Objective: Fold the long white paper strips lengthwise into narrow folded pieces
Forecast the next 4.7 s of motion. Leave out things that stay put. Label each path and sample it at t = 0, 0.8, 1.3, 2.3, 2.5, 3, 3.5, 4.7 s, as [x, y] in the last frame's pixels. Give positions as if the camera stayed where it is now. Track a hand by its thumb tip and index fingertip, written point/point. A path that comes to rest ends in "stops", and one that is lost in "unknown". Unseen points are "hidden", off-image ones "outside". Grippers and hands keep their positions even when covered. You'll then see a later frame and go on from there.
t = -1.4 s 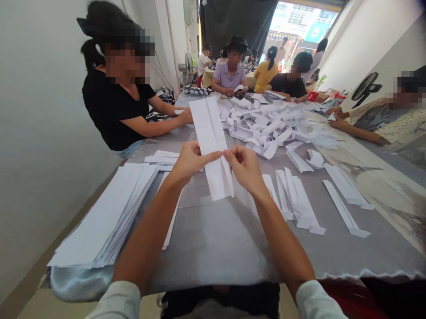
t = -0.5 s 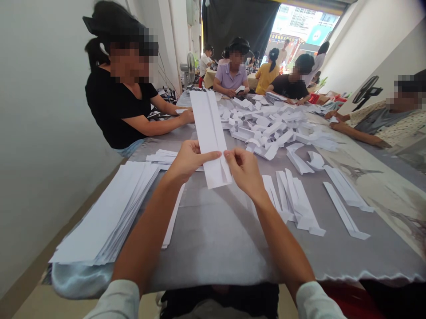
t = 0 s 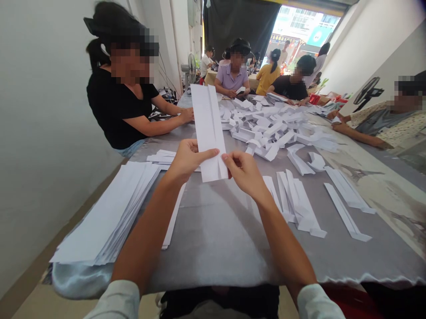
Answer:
white paper strip with lengthwise folds: [209, 133] [232, 129] [224, 143] [229, 180] [221, 180] [206, 176] [217, 193] [222, 192]
left hand: [223, 152]/[218, 148] [217, 153]/[221, 156] [222, 146]/[220, 145] [223, 143]/[217, 136] [210, 137]/[207, 133] [199, 140]/[192, 135] [229, 144]/[221, 134] [223, 142]/[221, 138]
right hand: [222, 154]/[228, 170] [217, 162]/[221, 166] [236, 150]/[239, 134] [228, 156]/[226, 146] [222, 166]/[223, 149] [215, 193]/[208, 169] [231, 144]/[229, 152] [227, 148]/[230, 149]

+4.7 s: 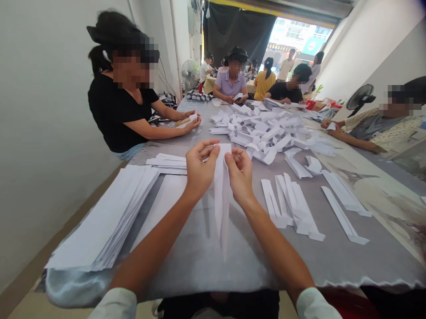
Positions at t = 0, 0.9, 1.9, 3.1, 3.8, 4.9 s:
white paper strip with lengthwise folds: [222, 195] [220, 199] [211, 189] [213, 175] [218, 168] [219, 156]
left hand: [222, 146]/[221, 142] [227, 148]/[219, 144] [225, 152]/[220, 152] [226, 155]/[223, 155] [227, 159]/[224, 155] [232, 162]/[229, 158]
right hand: [227, 152]/[229, 153] [224, 154]/[224, 152] [220, 157]/[226, 171] [219, 157]/[224, 172] [222, 156]/[225, 171] [224, 153]/[229, 167]

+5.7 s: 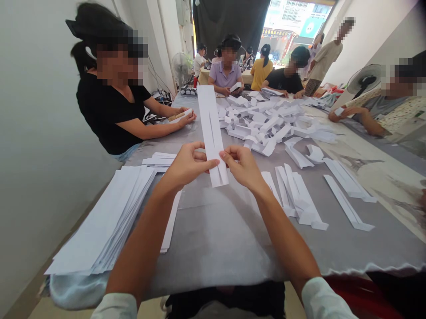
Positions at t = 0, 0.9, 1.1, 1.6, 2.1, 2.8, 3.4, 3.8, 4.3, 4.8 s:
white paper strip with lengthwise folds: [212, 136] [204, 118] [209, 124] [225, 162] [234, 157] [225, 172] [216, 195] [218, 195] [225, 204] [228, 204]
left hand: [225, 163]/[220, 150] [221, 154]/[215, 147] [221, 161]/[219, 154] [218, 193]/[214, 189] [208, 195]/[204, 190] [233, 193]/[233, 194] [212, 195]/[215, 186] [207, 188]/[213, 180] [219, 189]/[219, 182] [222, 191]/[218, 182]
right hand: [219, 152]/[222, 162] [216, 163]/[222, 171] [217, 167]/[224, 172] [234, 140]/[237, 149] [254, 134]/[255, 133] [225, 165]/[233, 152] [216, 195]/[216, 184] [210, 198]/[213, 187] [217, 207]/[218, 191] [218, 235]/[223, 220]

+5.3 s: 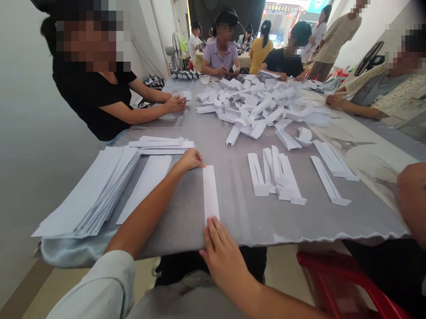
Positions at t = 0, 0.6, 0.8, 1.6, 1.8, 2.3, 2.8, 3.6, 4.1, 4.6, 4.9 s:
white paper strip with lengthwise folds: [211, 197] [208, 194] [207, 194] [208, 194] [207, 194] [206, 194] [203, 211] [201, 172] [203, 166] stops
left hand: [205, 167]/[200, 162] [213, 185]/[209, 173] [215, 194]/[208, 179] [212, 158]/[208, 159] [212, 157]/[209, 159] [212, 157]/[210, 160] [207, 160]/[205, 163] [200, 193]/[200, 182] [199, 189]/[201, 177] [198, 185]/[199, 182] [197, 185]/[197, 189]
right hand: [200, 248]/[204, 227] [201, 246]/[196, 229] [198, 248]/[193, 228] [197, 248]/[193, 228] [189, 241]/[192, 220] [200, 243]/[205, 217] [201, 252]/[199, 230] [200, 204]/[201, 185] [203, 187]/[201, 179] [205, 187]/[201, 182] [206, 188]/[200, 184]

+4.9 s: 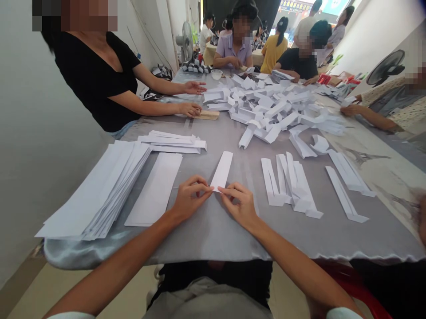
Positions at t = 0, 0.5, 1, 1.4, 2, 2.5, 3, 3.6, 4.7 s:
white paper strip with lengthwise folds: [222, 172] [221, 173] [228, 171] [259, 161] [254, 169] [250, 172] [255, 170] stops
flat white paper strip: [156, 189] [156, 189] [156, 189] [163, 185] [179, 195] [198, 187] [203, 184] [209, 178] [213, 189]
left hand: [214, 190]/[213, 194] [214, 192]/[215, 194] [212, 189]/[215, 181] [176, 182]/[170, 179] [189, 193]/[188, 178] [205, 186]/[208, 174] [202, 169]/[202, 157] [206, 174]/[200, 164] [214, 178]/[208, 176]
right hand: [222, 194]/[216, 189] [222, 196]/[215, 194] [228, 193]/[223, 189] [256, 177]/[254, 177] [257, 178]/[254, 175] [243, 186]/[248, 177] [277, 179]/[271, 173] [211, 180]/[215, 176] [220, 178]/[218, 171]

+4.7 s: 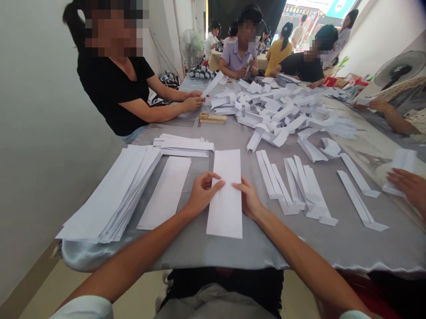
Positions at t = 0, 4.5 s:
flat white paper strip: [226, 192] [219, 207]
left hand: [226, 182]/[219, 179] [221, 177]/[218, 170]
right hand: [232, 182]/[229, 175] [231, 178]/[243, 158]

